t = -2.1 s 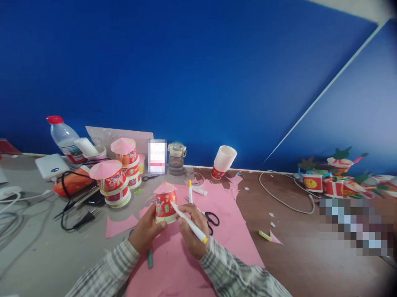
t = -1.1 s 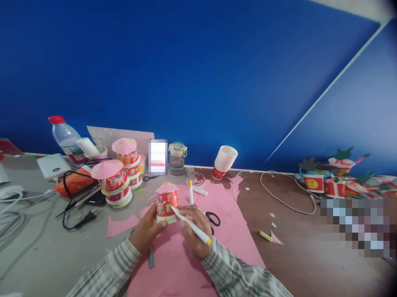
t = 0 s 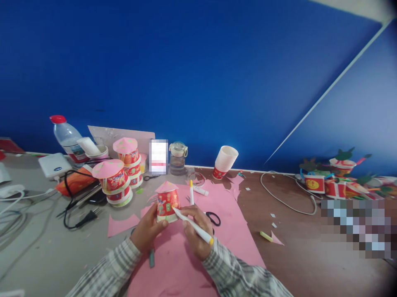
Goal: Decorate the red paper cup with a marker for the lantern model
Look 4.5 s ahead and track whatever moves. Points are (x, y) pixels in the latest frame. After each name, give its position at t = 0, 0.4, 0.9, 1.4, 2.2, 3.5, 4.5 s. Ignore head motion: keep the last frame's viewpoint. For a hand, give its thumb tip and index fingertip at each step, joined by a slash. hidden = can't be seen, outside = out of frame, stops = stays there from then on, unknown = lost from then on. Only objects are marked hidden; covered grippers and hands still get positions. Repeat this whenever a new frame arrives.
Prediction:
white marker with yellow end: (194, 226) (194, 226) (193, 231) (188, 237) stops
right hand: (185, 220)/(180, 214) (186, 221)/(180, 214) (184, 224)/(179, 219) (178, 230)/(174, 224) (179, 225)/(175, 218) (181, 225)/(177, 221) (177, 227)/(173, 220)

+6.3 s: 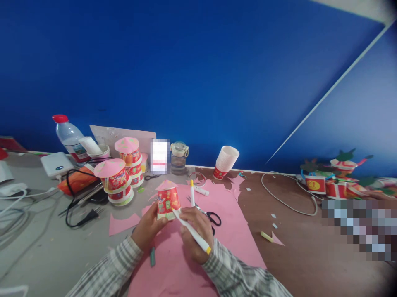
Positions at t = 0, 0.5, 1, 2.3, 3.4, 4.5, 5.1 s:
right hand: (182, 225)/(179, 218) (180, 227)/(177, 219) (181, 226)/(178, 220) (180, 227)/(177, 221) (188, 218)/(188, 204) (182, 226)/(177, 217) (184, 226)/(179, 215)

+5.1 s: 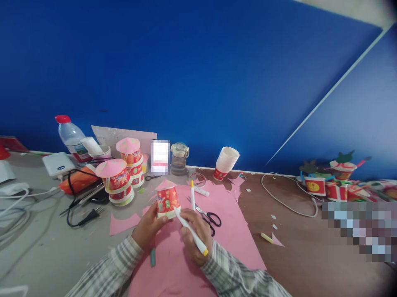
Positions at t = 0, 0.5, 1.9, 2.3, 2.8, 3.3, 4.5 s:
white marker with yellow end: (192, 233) (190, 236) (201, 228) (188, 236) (187, 236) (188, 234) (189, 233)
right hand: (184, 226)/(179, 216) (181, 230)/(177, 221) (192, 220)/(189, 203) (180, 234)/(175, 218) (179, 229)/(175, 222) (181, 229)/(177, 219) (184, 224)/(177, 220)

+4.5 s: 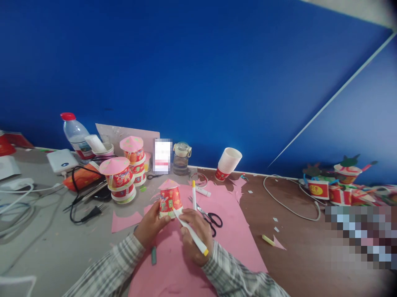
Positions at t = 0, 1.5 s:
right hand: (185, 223)/(179, 219) (188, 222)/(185, 212)

